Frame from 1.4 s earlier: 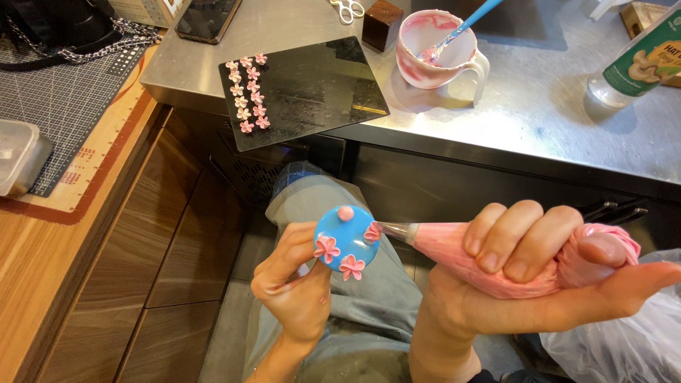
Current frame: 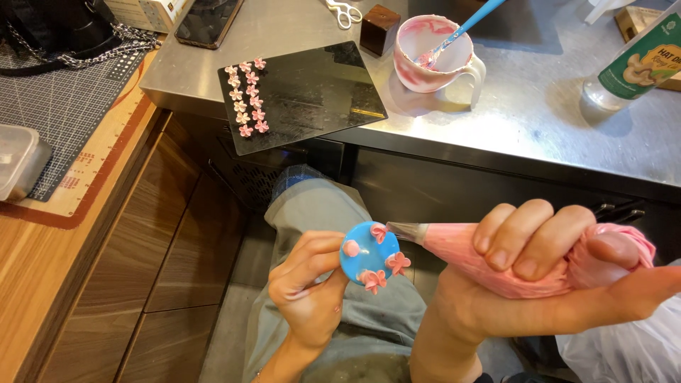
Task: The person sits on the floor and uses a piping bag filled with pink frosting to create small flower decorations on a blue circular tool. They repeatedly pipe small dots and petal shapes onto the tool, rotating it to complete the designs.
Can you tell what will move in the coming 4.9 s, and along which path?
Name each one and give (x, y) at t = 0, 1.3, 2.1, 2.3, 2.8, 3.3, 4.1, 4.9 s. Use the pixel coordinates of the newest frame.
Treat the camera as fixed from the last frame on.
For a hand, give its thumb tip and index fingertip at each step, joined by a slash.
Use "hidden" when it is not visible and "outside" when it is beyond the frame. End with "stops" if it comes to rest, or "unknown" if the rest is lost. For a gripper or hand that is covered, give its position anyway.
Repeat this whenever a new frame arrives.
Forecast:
blue flower nail: (369, 253) (370, 254) (368, 253) (365, 253) (360, 236) (374, 251) stops
pink frosting piping bag: (519, 257) (513, 253) (514, 258) (522, 272) (532, 260) (501, 257) (494, 259) (490, 260)
right hand: (665, 299)/(571, 264) (659, 289)/(585, 234) (664, 298)/(588, 238) (670, 316)/(598, 272) (676, 290)/(619, 248) (651, 281)/(565, 237) (639, 284)/(544, 247) (632, 288)/(561, 239)

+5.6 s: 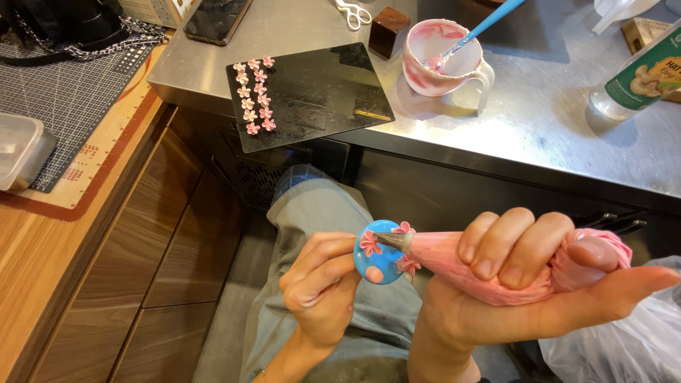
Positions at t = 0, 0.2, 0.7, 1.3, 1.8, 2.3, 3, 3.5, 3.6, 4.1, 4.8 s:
blue flower nail: (382, 252) (381, 252) (376, 248) (369, 240) (366, 238) (364, 237) (363, 237) (357, 235) (352, 232) stops
pink frosting piping bag: (507, 265) (506, 267) (529, 277) (493, 269) (495, 267) (493, 267) (493, 269) (533, 300) (533, 291) (505, 271) (508, 267)
left hand: (363, 250)/(369, 263) (366, 251)/(369, 262) (363, 248)/(364, 257) (357, 241)/(356, 250) (355, 241)/(352, 248) (358, 241)/(352, 248) (355, 241)/(348, 248) (349, 240)/(345, 245) (345, 239)/(342, 240) stops
right hand: (650, 297)/(578, 251) (651, 299)/(573, 259) (669, 294)/(617, 273) (641, 291)/(553, 251) (644, 297)/(549, 254) (634, 293)/(547, 253) (636, 296)/(550, 253) outside/(634, 318) outside/(620, 311) (651, 311)/(547, 280) (648, 308)/(568, 258)

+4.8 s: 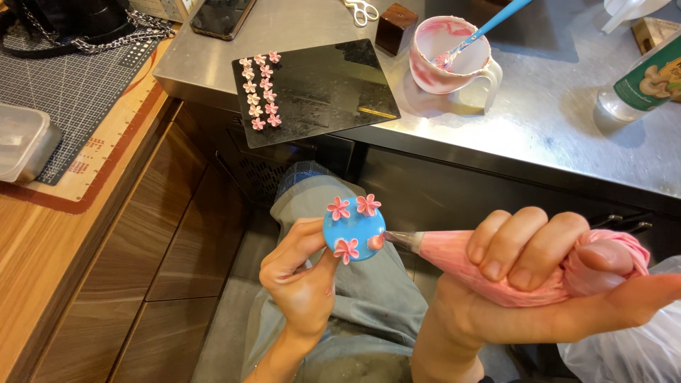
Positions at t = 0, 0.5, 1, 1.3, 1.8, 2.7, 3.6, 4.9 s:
blue flower nail: (354, 229) (354, 230) (353, 231) (351, 230) (358, 242) (358, 242) (360, 244) (353, 237)
pink frosting piping bag: (517, 265) (514, 263) (513, 262) (516, 272) (540, 263) (534, 263) (529, 262) (564, 296)
left hand: (347, 238)/(345, 238) (346, 237)/(346, 240) (343, 239)/(344, 241) (342, 239)/(342, 239) (351, 245)/(344, 248) (350, 245)/(344, 249) stops
right hand: (660, 308)/(578, 257) (659, 308)/(583, 250) (662, 301)/(564, 252) (668, 315)/(581, 269) outside/(631, 254) outside/(608, 258) (674, 308)/(593, 265) outside/(658, 313)

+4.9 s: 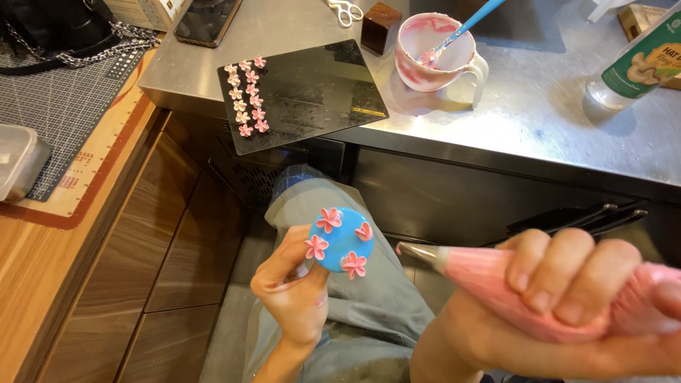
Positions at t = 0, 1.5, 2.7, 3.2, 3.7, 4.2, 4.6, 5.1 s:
blue flower nail: (342, 239) (370, 256) (373, 258) (369, 255) (371, 248) stops
pink frosting piping bag: (545, 292) (516, 256) (512, 259) (539, 288) (486, 255) (486, 255) (482, 252) (479, 254)
left hand: (336, 248)/(330, 256) (356, 256)/(358, 267) (359, 257)/(359, 268) (356, 256)/(356, 266) (364, 249)/(358, 255) stops
right hand: outside/(636, 305) (658, 296)/(584, 250) (654, 300)/(548, 284) outside/(622, 299) (624, 279)/(548, 238) (622, 280)/(525, 264) (623, 282)/(559, 235) (615, 281)/(538, 236)

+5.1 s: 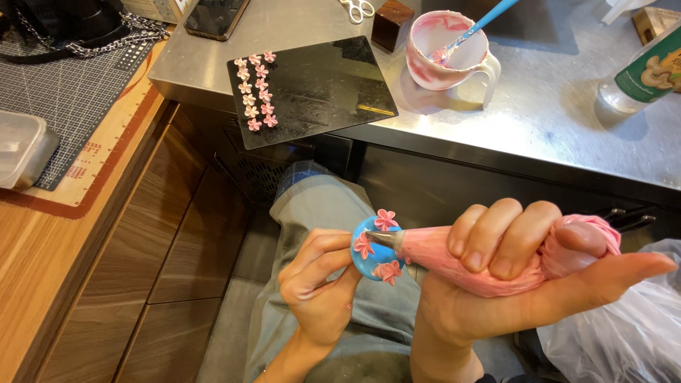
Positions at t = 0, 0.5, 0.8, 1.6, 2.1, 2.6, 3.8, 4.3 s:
blue flower nail: (379, 248) (378, 249) (377, 249) (363, 238) (361, 238) (360, 239) (358, 239) (347, 234)
pink frosting piping bag: (497, 255) (498, 259) (498, 265) (497, 271) (497, 273) (499, 271) (498, 276) (578, 327)
left hand: (371, 249)/(365, 255) (369, 249)/(365, 255) (369, 250)/(364, 255) (362, 244)/(355, 247) (360, 244)/(352, 248) (360, 245)/(350, 246) (359, 245)/(349, 248) (343, 242)/(337, 239)
right hand: (641, 287)/(561, 239) (643, 292)/(572, 236) (653, 297)/(563, 252) (650, 300)/(570, 250) (649, 302)/(553, 258) (649, 306)/(569, 250) (652, 310)/(556, 265) (680, 330)/(657, 344)

